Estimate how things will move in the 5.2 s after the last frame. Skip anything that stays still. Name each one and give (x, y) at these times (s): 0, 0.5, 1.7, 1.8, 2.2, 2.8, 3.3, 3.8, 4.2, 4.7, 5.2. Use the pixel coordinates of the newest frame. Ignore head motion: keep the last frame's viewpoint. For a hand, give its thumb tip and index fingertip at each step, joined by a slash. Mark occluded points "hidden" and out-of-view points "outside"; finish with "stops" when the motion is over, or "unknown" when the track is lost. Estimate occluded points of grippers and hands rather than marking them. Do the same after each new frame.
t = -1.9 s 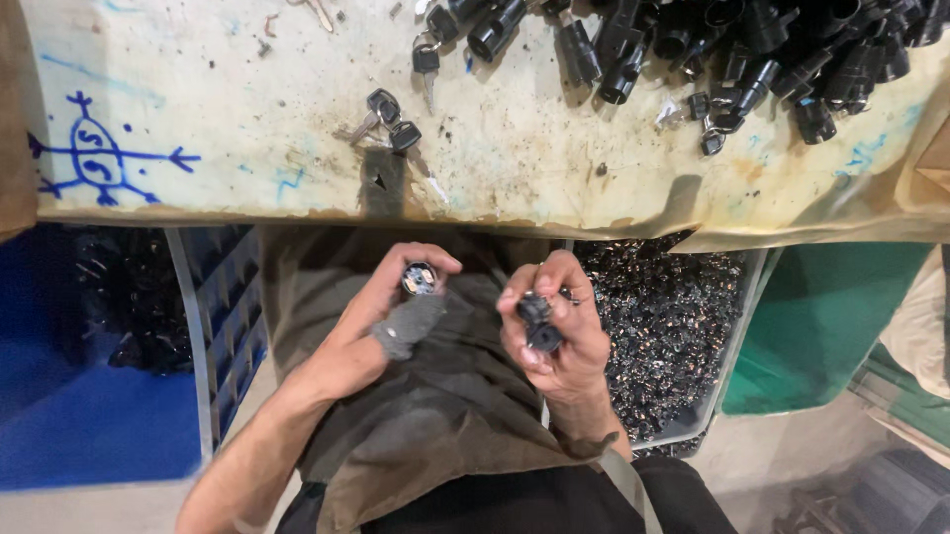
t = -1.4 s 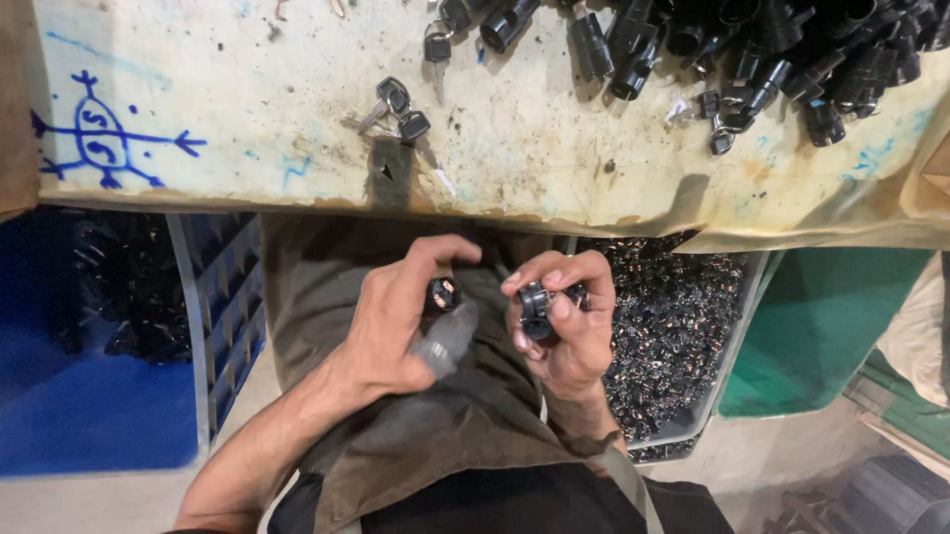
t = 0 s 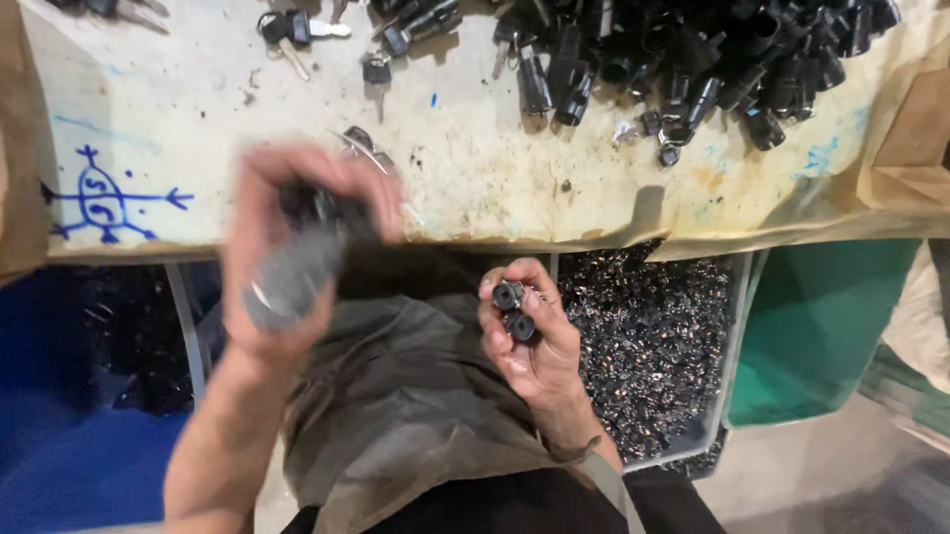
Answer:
handful of small black switch inserts: (514, 310) (535, 325) hidden hidden (503, 280) (531, 313) (541, 303) (518, 306) (503, 317) (484, 331) (482, 306)
black ignition lock barrel: (315, 206) (379, 271) (455, 334) (390, 329) (131, 308) hidden hidden hidden hidden hidden hidden
black ignition lock barrel: (427, 22) (427, 22) (427, 22) (427, 22) (427, 22) (427, 22) (423, 155) (418, 298) (454, 342) hidden hidden
left hand: (348, 239)/(346, 174) (398, 281)/(414, 266) (460, 368)/(481, 255) (452, 381)/(483, 258) (219, 287)/(139, 255) (360, 164)/(375, 127) (388, 72)/(413, 23) (445, 310)/(447, 260) (456, 372)/(483, 242) (298, 336)/(275, 263) (271, 115)/(244, 78)
right hand: (537, 295)/(521, 278) (563, 315)/(550, 296) (469, 341)/(470, 325) (469, 347)/(465, 332) (521, 262)/(496, 256) (556, 283)/(516, 273) (568, 293)/(539, 273) (539, 303)/(539, 282) (466, 327)/(465, 318) (479, 292)/(470, 285) (507, 296)/(473, 284)

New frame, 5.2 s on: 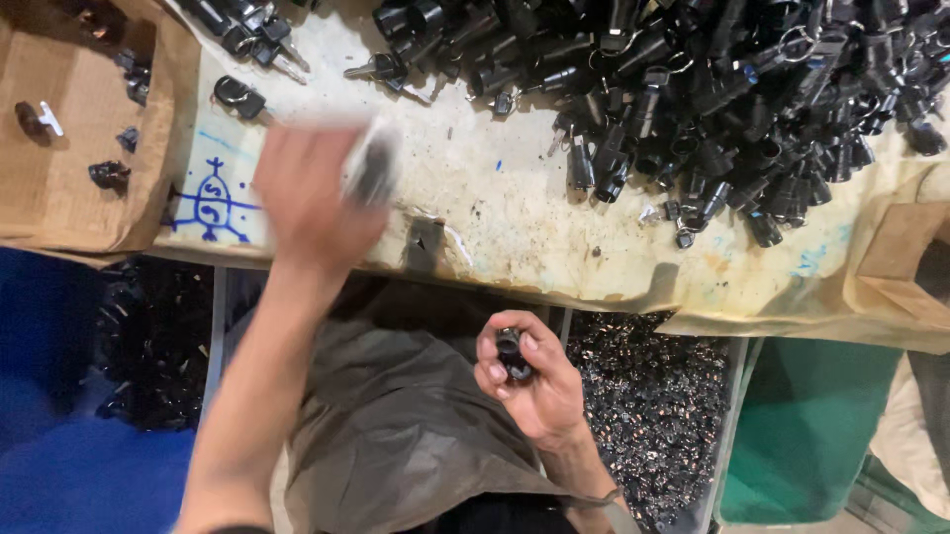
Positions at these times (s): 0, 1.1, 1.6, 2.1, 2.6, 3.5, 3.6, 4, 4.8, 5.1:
handful of small black switch inserts: (512, 353) hidden (540, 331) (549, 344) (557, 359) (527, 356) (525, 355) (512, 354) (526, 364) (532, 355)
black ignition lock barrel: hidden (487, 172) (487, 172) (458, 211) (411, 274) (247, 317) (238, 319) (193, 331) hidden hidden
left hand: (370, 163)/(362, 133) (480, 411)/(514, 299) (267, 292)/(197, 260) (467, 214)/(495, 167) (381, 282)/(428, 266) (451, 441)/(511, 331) (435, 437)/(493, 333) (223, 306)/(189, 281) (393, 133)/(365, 101) (362, 78)/(385, 123)
right hand: (537, 347)/(506, 332) (488, 394)/(498, 375) (553, 344)/(533, 305) (570, 345)/(548, 311) (582, 348)/(559, 326) (474, 411)/(473, 392) (458, 410)/(457, 393) (531, 329)/(494, 315) (548, 353)/(515, 321) (559, 349)/(538, 335)

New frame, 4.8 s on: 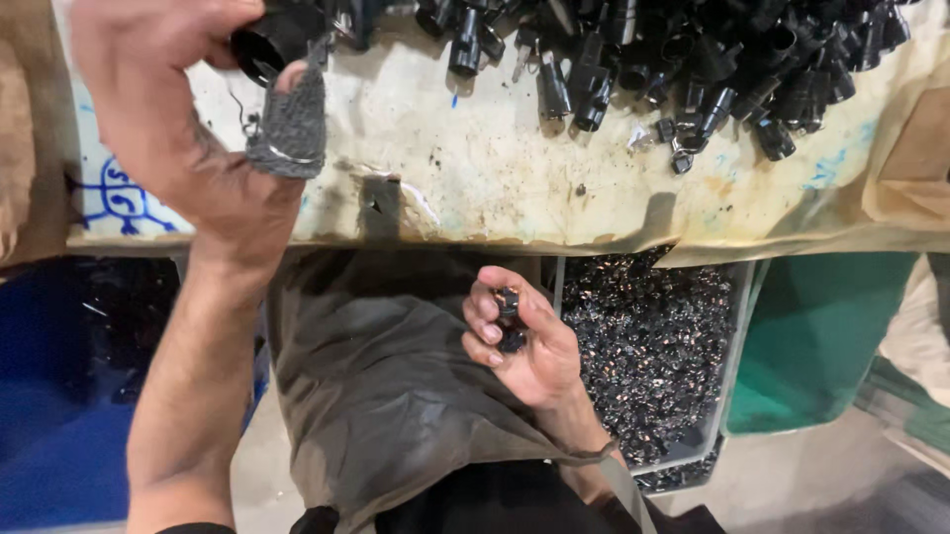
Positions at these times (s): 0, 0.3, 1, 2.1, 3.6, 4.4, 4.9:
handful of small black switch inserts: (508, 319) (514, 309) (504, 313) (506, 323) (503, 334) (503, 310) (503, 297)
black ignition lock barrel: (276, 44) (252, 37) (459, 339) (319, 314) hidden hidden hidden
black ignition lock barrel: hidden hidden hidden hidden (441, 346) (249, 337) (141, 332)
left hand: (295, 70)/(246, 30) outside/(283, 58) (475, 344)/(481, 304) (334, 320)/(316, 300) (479, 354)/(467, 334) (430, 437)/(491, 304) (177, 298)/(136, 291)
right hand: (530, 305)/(492, 274) (542, 300)/(519, 286) (531, 324)/(529, 303) (529, 295)/(489, 285) (508, 338)/(507, 319) (467, 386)/(459, 373) (524, 283)/(508, 264)

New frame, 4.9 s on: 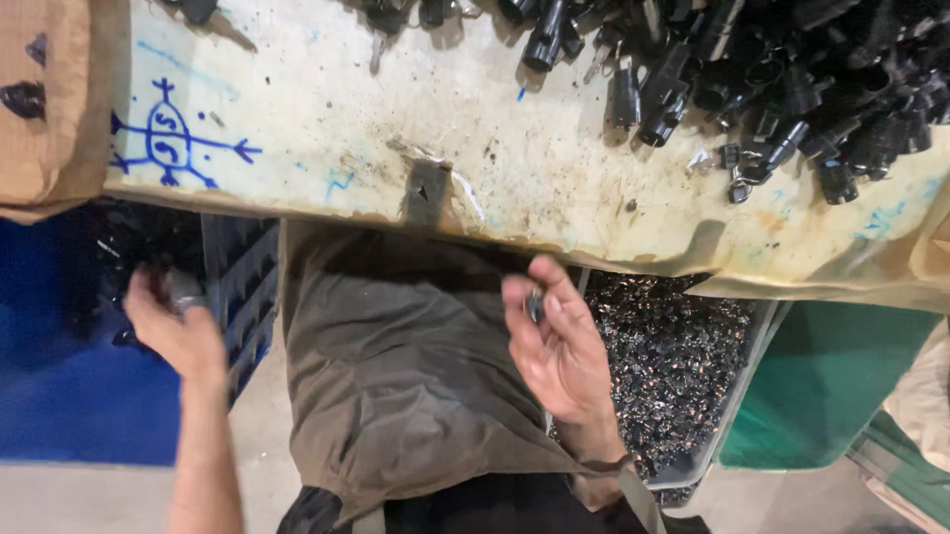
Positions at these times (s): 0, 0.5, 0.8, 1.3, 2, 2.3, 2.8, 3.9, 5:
handful of small black switch inserts: (534, 306) (572, 326) (560, 301) (501, 346) hidden hidden hidden hidden hidden
black ignition lock barrel: hidden hidden (246, 30) (489, 356) hidden hidden hidden hidden hidden
handful of small black switch inserts: hidden hidden hidden hidden hidden hidden (651, 343) (580, 340) (527, 326)
black ignition lock barrel: hidden hidden hidden hidden hidden hidden hidden (495, 120) (14, 54)
right hand: (558, 294)/(545, 273) (599, 321)/(570, 296) (580, 313)/(557, 267) (522, 362)/(531, 351) (701, 320)/(730, 308) (617, 297)/(663, 300) (653, 320)/(663, 307) (611, 321)/(594, 305) (547, 308)/(519, 259)

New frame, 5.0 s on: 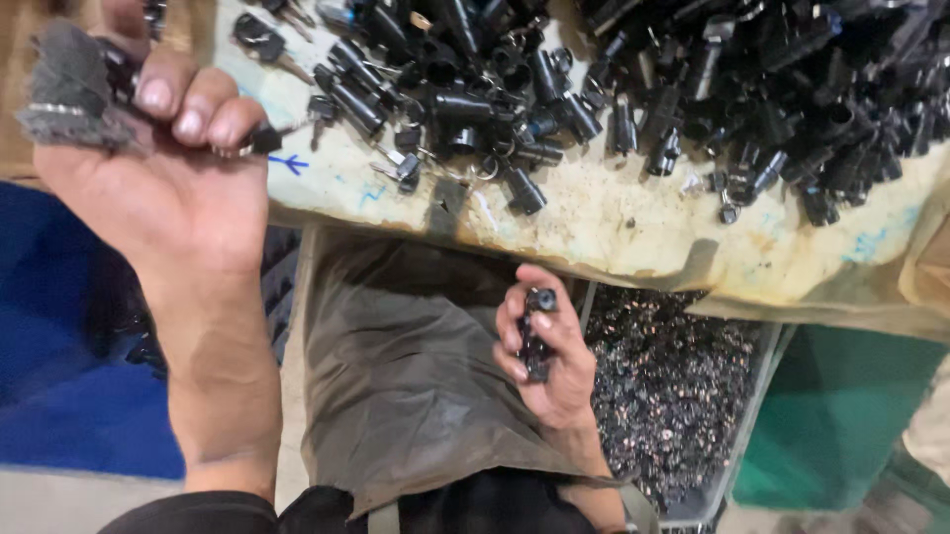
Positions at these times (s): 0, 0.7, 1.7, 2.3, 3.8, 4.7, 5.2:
handful of small black switch inserts: (536, 332) (560, 335) (555, 325) (554, 356) (553, 340) (569, 371) (559, 360)
black ignition lock barrel: (131, 82) (496, 340) (214, 272) hidden hidden hidden hidden
left hand: (64, 63)/(146, 51) (515, 355)/(516, 325) (256, 277)/(219, 238) (331, 135)/(365, 59) (226, 275)/(201, 276) (370, 292)/(417, 281) (484, 399)/(528, 300)
right hand: (554, 315)/(528, 271) (542, 341)/(554, 320) (564, 307)/(550, 282) (581, 339)/(566, 321) (578, 311)/(551, 291) (564, 378)/(560, 364) (494, 385)/(511, 365)

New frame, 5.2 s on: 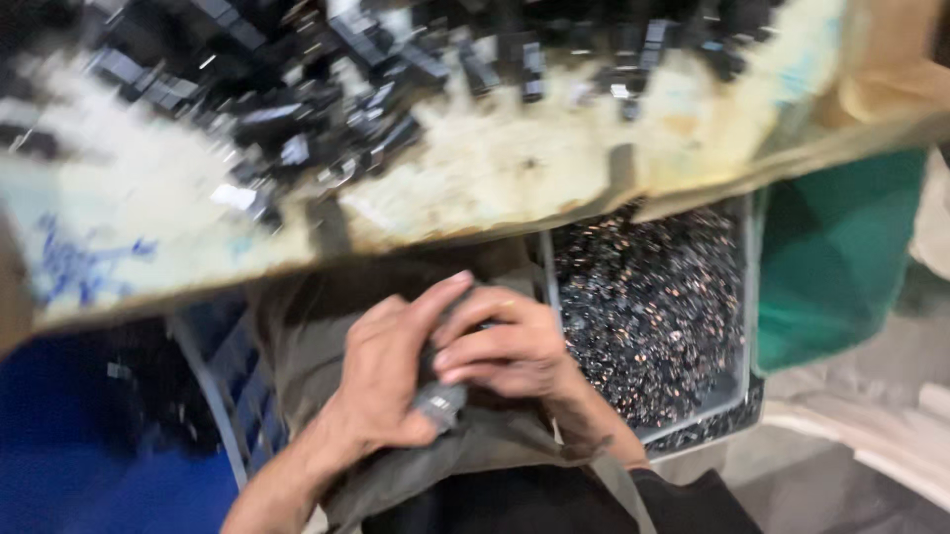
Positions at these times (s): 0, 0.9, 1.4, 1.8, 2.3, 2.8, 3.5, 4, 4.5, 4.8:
handful of small black switch inserts: (493, 331) (462, 320) (461, 320) (463, 314) (466, 306) (468, 298) (494, 296) (465, 312) (473, 307) (477, 305)
black ignition lock barrel: (435, 356) (378, 365) hidden hidden hidden hidden hidden hidden hidden hidden
black ignition lock barrel: hidden hidden (209, 335) (412, 365) (280, 367) hidden hidden hidden hidden hidden
black ignition lock barrel: hidden hidden hidden hidden hidden hidden (374, 330) (417, 349) (267, 373) (203, 383)
left hand: (442, 393)/(438, 284) (394, 366)/(377, 329) (226, 324)/(220, 292) (434, 382)/(412, 269) (327, 344)/(285, 287) (242, 243)/(192, 213) (416, 310)/(391, 293) (457, 345)/(438, 315) (439, 393)/(452, 268) (261, 365)/(216, 332)
right hand: (439, 380)/(445, 357) (455, 324)/(445, 301) (478, 288)/(427, 268) (429, 369)/(433, 350) (446, 348)/(430, 331) (492, 286)/(453, 264) (520, 285)/(499, 271) (482, 320)/(483, 303) (450, 359)/(441, 342) (462, 292)/(456, 259)

